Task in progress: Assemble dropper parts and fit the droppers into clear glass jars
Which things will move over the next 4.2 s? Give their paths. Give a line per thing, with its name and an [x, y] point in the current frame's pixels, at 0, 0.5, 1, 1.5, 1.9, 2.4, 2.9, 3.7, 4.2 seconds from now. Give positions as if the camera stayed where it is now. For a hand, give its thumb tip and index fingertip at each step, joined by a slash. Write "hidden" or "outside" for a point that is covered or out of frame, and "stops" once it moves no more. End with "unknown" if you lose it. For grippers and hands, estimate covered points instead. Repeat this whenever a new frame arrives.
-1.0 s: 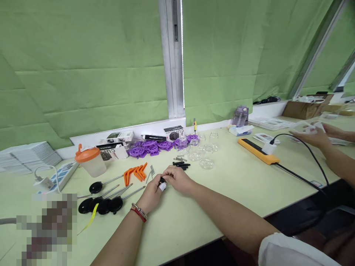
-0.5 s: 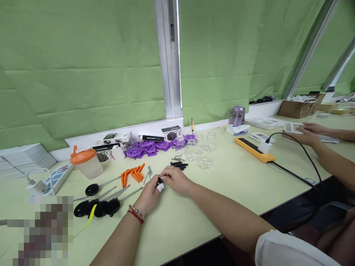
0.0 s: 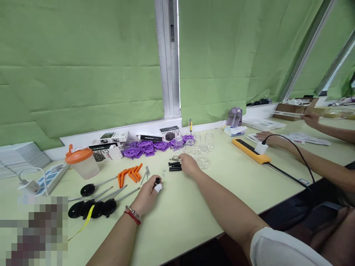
black plastic dropper tube: [158, 182] [158, 181] [158, 182] [158, 182] [158, 181] [157, 182] [157, 183] [154, 183] [151, 199]
left hand: [159, 186]/[162, 183] [159, 185]/[162, 183] [160, 186]/[162, 184] [161, 185]/[162, 183] [161, 186]/[164, 183] [162, 185]/[162, 184] [162, 185]/[163, 184] [159, 185]/[159, 181] [150, 190]/[153, 190]
right hand: [183, 161]/[178, 157] [185, 166]/[180, 164] [189, 167]/[186, 165] [186, 163]/[181, 156] [160, 176]/[156, 168] [160, 180]/[156, 175] [161, 180]/[156, 181] [160, 182]/[156, 183] [155, 203]/[154, 192]

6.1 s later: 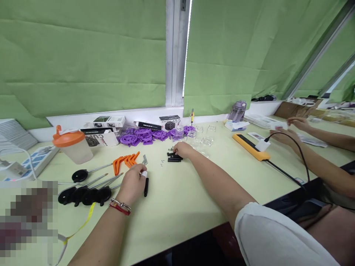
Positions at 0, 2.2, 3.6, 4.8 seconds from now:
left hand: [144, 172]/[146, 172] [159, 182]/[158, 182] stops

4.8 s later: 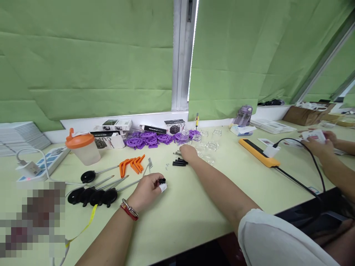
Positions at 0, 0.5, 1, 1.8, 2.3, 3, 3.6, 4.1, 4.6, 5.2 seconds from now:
black plastic dropper tube: [162, 181] [162, 181] [161, 183] [161, 183] [162, 184] [162, 191] [156, 192] [155, 196] stops
small metal spring: hidden hidden [166, 168] [164, 176] hidden hidden hidden hidden hidden hidden
left hand: [166, 185]/[164, 186] [166, 185]/[164, 186] [166, 185]/[164, 186] [166, 185]/[165, 186] [165, 184]/[164, 186] [158, 183]/[160, 181] [150, 186]/[151, 187] [148, 186]/[147, 188] [154, 179]/[154, 181] [155, 178]/[156, 180]
right hand: [184, 152]/[181, 153] [183, 151]/[180, 150] [167, 169]/[164, 161] [164, 179]/[160, 172] [164, 183]/[162, 182] [160, 180]/[162, 177] [153, 183]/[156, 181] [152, 186]/[154, 183] [182, 161]/[180, 162] [177, 172]/[179, 170]

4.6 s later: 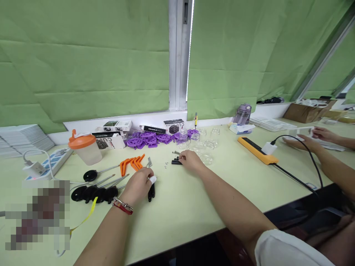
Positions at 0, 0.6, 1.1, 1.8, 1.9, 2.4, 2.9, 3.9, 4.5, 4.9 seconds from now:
black plastic dropper tube: [177, 163] [175, 168] [162, 176] [158, 178] stops
left hand: [153, 177]/[152, 179] [154, 176]/[154, 177] [159, 176]/[162, 171] [161, 180]/[161, 182] stops
right hand: [180, 160]/[178, 161] [176, 171]/[177, 169] [161, 179]/[163, 181] [180, 154]/[177, 155] [179, 155]/[177, 155] [178, 156]/[177, 157] [179, 156]/[177, 157] [162, 175]/[161, 176] [162, 175]/[160, 176] [178, 154]/[175, 154]

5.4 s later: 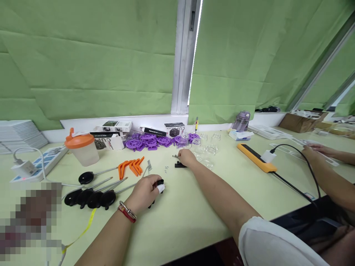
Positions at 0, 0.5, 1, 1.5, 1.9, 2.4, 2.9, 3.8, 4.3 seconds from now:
black plastic dropper tube: [160, 183] [159, 182] [160, 182] [160, 183] [161, 183] [161, 184] [161, 185] [161, 185] [163, 193]
small metal spring: hidden hidden [177, 158] [162, 176] [166, 178] [166, 179] hidden hidden hidden
left hand: [163, 185]/[162, 188] [163, 185]/[162, 188] [163, 185]/[162, 188] [163, 186]/[162, 189] [163, 186]/[162, 188] [162, 187]/[163, 188] [161, 188]/[163, 188] [162, 186]/[161, 189] [151, 180]/[155, 178]
right hand: [181, 159]/[179, 158] [182, 159]/[180, 159] [180, 158]/[179, 159] [166, 178]/[165, 178] [170, 176]/[169, 174] [170, 176]/[165, 176] [167, 181]/[162, 182] [165, 184]/[163, 185] [162, 184]/[163, 182]

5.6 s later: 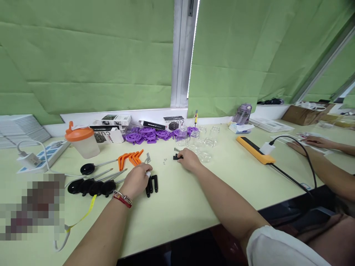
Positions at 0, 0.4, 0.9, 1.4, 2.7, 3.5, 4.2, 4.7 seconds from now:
black plastic dropper tube: [177, 157] [177, 159] [164, 167] [161, 177] stops
left hand: [148, 172]/[153, 171] [148, 171]/[152, 170] [155, 170]/[157, 160] [159, 172]/[161, 174] stops
right hand: [179, 161]/[178, 158] [179, 162]/[178, 159] [167, 169]/[166, 168] [169, 162]/[166, 163] unknown

